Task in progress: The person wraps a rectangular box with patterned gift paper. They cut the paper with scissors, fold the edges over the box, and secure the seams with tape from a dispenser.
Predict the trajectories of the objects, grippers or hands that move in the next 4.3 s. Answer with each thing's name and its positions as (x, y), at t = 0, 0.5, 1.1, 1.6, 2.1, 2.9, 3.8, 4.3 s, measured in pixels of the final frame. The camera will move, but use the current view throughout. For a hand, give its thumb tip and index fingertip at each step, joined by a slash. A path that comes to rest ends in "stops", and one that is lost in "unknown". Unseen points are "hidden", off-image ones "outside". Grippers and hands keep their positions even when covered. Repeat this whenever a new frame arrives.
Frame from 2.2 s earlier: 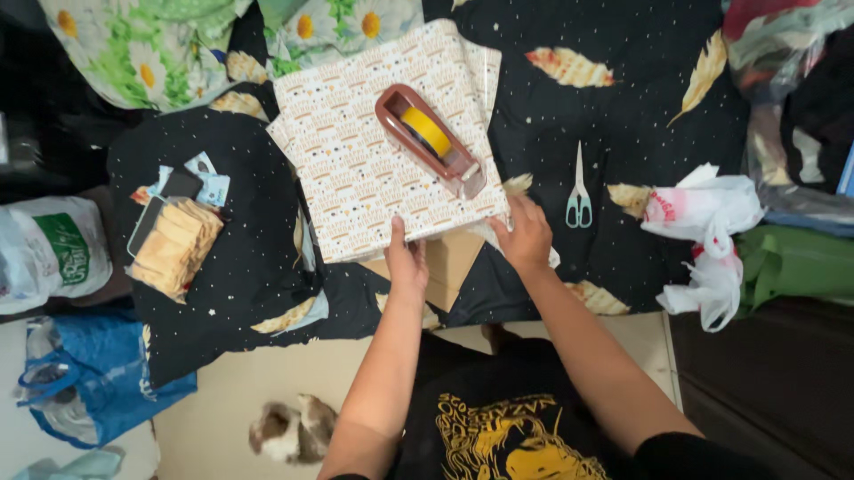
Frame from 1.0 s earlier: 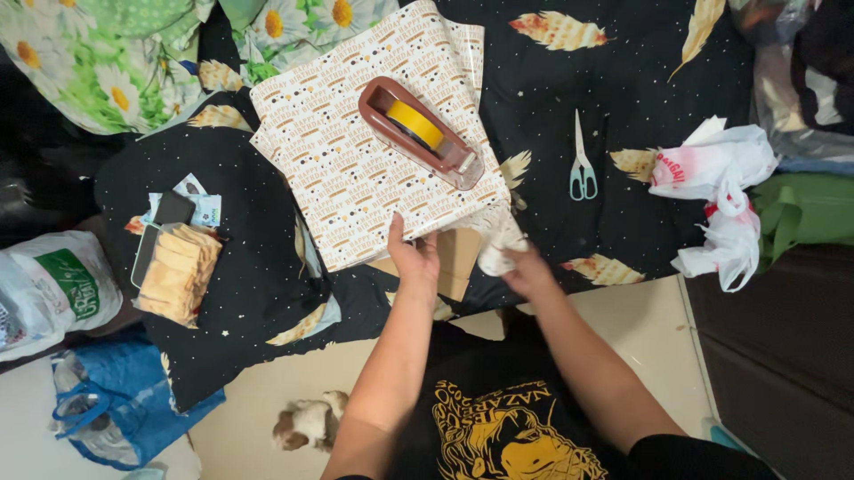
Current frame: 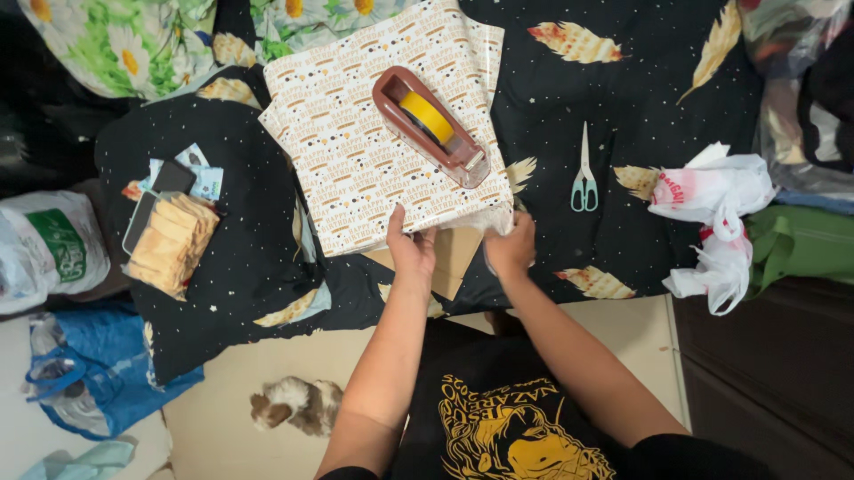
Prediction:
right hand: (487, 227)/(513, 219) (572, 226)/(559, 224) (591, 211)/(592, 200) (583, 204)/(586, 194) (555, 210)/(566, 188) (601, 224)/(608, 214) (497, 209)/(512, 214) (481, 215)/(481, 210)

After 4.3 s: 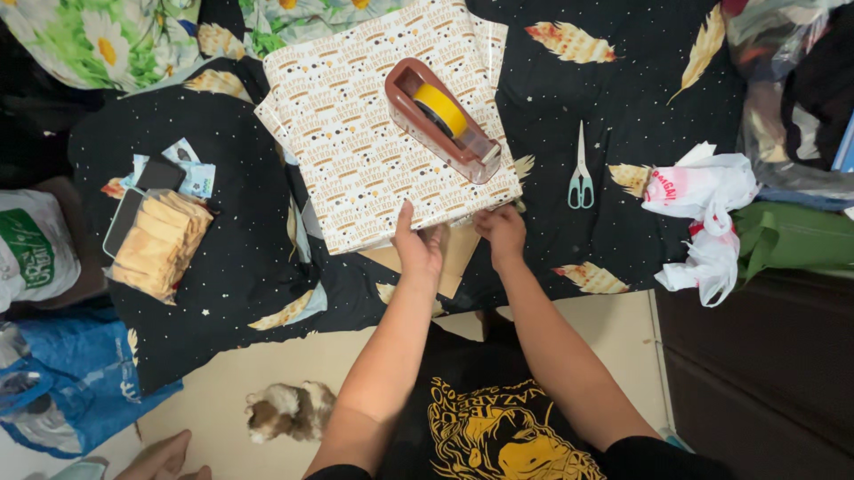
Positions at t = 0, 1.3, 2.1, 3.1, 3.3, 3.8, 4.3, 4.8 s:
white patterned birthday wrapping paper: (387, 131) (381, 138) (376, 133) (369, 127) (372, 129) (380, 137) (387, 152) (403, 174)
left hand: (407, 206)/(403, 199) (422, 240)/(392, 227) (440, 226)/(391, 238) (438, 223)/(386, 234) (438, 220)/(388, 233) (445, 229)/(396, 241) (442, 219)/(403, 226) (431, 225)/(420, 222)
right hand: (487, 216)/(486, 212) (482, 215)/(459, 213) (483, 149)/(486, 147) (493, 182)/(498, 184) (509, 203)/(508, 208) (478, 290)/(482, 291) (464, 249)/(465, 246) (462, 215)/(461, 214)

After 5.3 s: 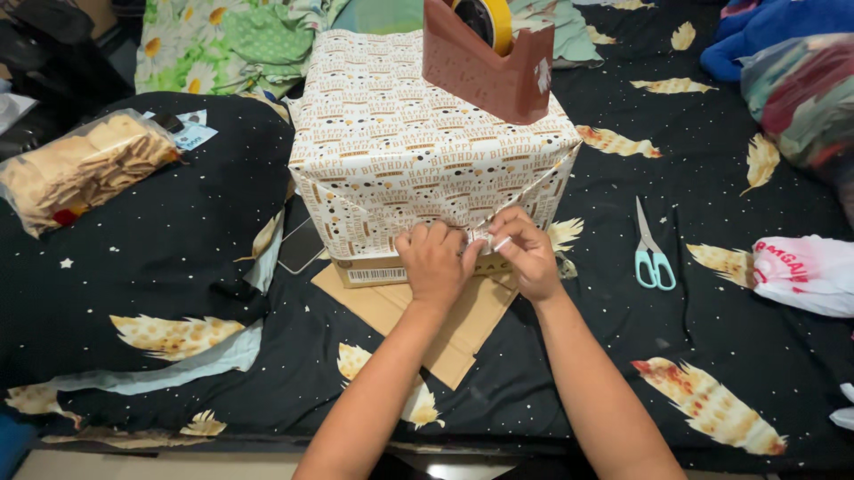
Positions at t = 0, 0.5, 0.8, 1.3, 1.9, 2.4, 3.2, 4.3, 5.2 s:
left hand: (480, 246)/(463, 243) (479, 244)/(470, 230) (485, 238)/(473, 224) (490, 239)/(474, 228) (494, 236)/(484, 222) (480, 237)/(469, 235) (473, 228)/(461, 232) (465, 233)/(470, 209) (451, 240)/(467, 207)
right hand: (499, 245)/(497, 246) (497, 249)/(499, 252) (506, 244)/(505, 246) (532, 237)/(523, 239) (536, 233)/(526, 238) (527, 236)/(520, 240) (486, 223)/(489, 223) (490, 220)/(515, 230) outside/(560, 5)

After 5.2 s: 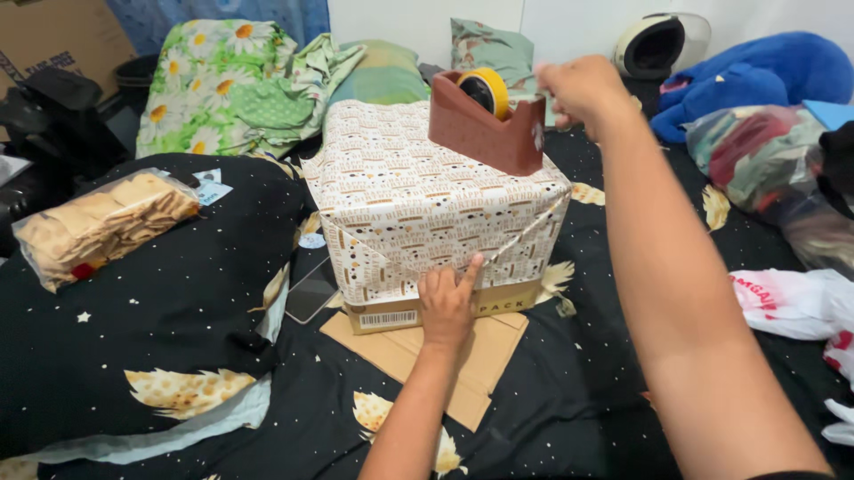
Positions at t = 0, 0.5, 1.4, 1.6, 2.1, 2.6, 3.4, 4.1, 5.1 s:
left hand: (464, 286)/(479, 254) (463, 286)/(480, 253) (464, 290)/(482, 256) (463, 289)/(482, 255) (465, 288)/(482, 256) (467, 290)/(482, 257) (464, 288)/(477, 255) (464, 288)/(477, 256) (462, 308)/(467, 270)
right hand: (539, 70)/(543, 89) (522, 89)/(520, 96) (547, 139)/(545, 146) (569, 190)/(568, 194) (516, 245)/(520, 247) (512, 242)/(544, 240) (528, 224)/(569, 206) (519, 92)/(533, 103) (565, 180)/(566, 182)

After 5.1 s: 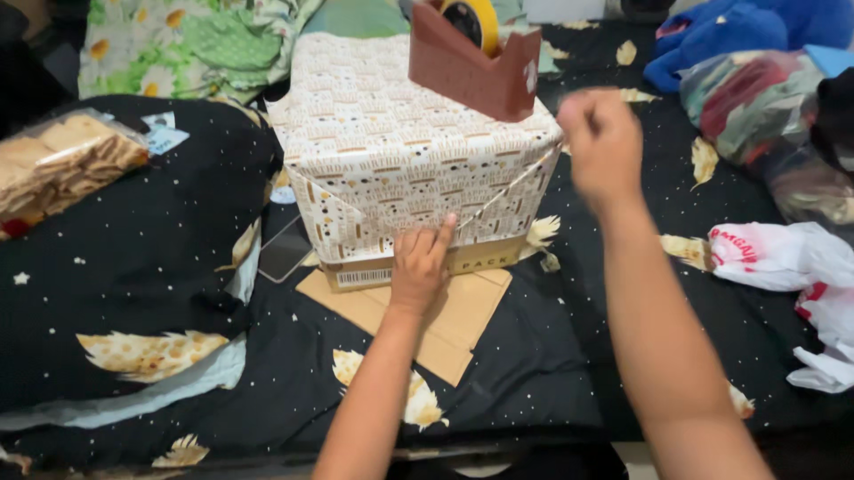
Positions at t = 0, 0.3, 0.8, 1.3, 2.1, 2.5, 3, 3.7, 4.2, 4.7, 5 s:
left hand: (444, 257)/(450, 218) (442, 250)/(439, 240) (450, 256)/(443, 247) (444, 256)/(438, 246) (447, 254)/(440, 247) (445, 257)/(438, 250) (440, 253)/(436, 252) (396, 273)/(377, 268) (412, 248)/(346, 231) (388, 239)/(382, 245) (398, 236)/(392, 243)
right hand: (558, 122)/(559, 124) (468, 252)/(470, 245) (462, 258)/(464, 252) (462, 253)/(473, 251) (463, 250)/(471, 249) (462, 254)/(471, 253) (461, 249)/(486, 249) (460, 251)/(479, 248) (558, 24)/(565, 34) (526, 15)/(536, 26) (533, 33)/(535, 48)

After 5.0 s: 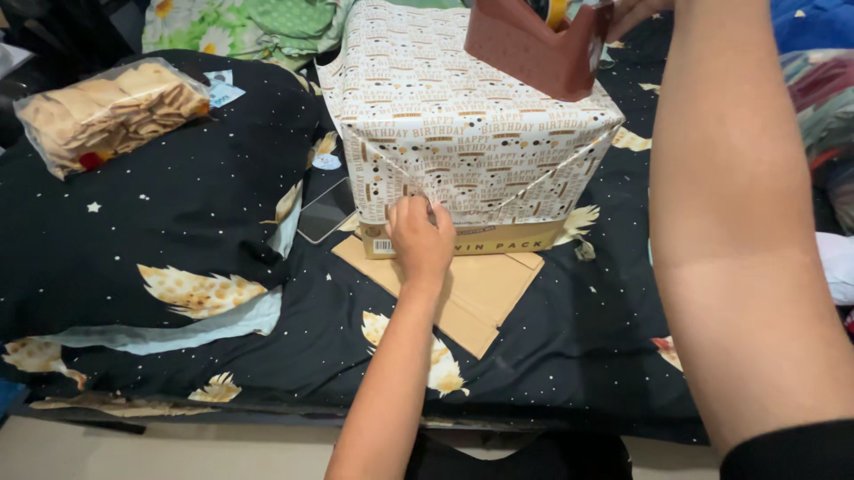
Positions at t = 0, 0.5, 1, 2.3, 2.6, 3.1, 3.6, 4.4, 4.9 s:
white patterned birthday wrapping paper: (471, 117) (473, 120) (469, 121) (478, 102) (485, 104) (484, 105) (483, 107) (487, 107) (465, 109)
left hand: (437, 206)/(431, 212) (440, 208)/(433, 216) (441, 207)/(433, 217) (463, 212)/(443, 186) (462, 210)/(442, 179) (459, 207)/(445, 182) (462, 213)/(443, 184) (444, 234)/(445, 211) (397, 210)/(401, 189)
right hand: (600, 3)/(600, 20) (629, 1)/(627, 3) (612, 52)/(603, 43) (408, 172)/(405, 163) (407, 170)/(406, 163) (403, 155)/(409, 158) (398, 155)/(412, 159) (447, 194)/(471, 201) outside

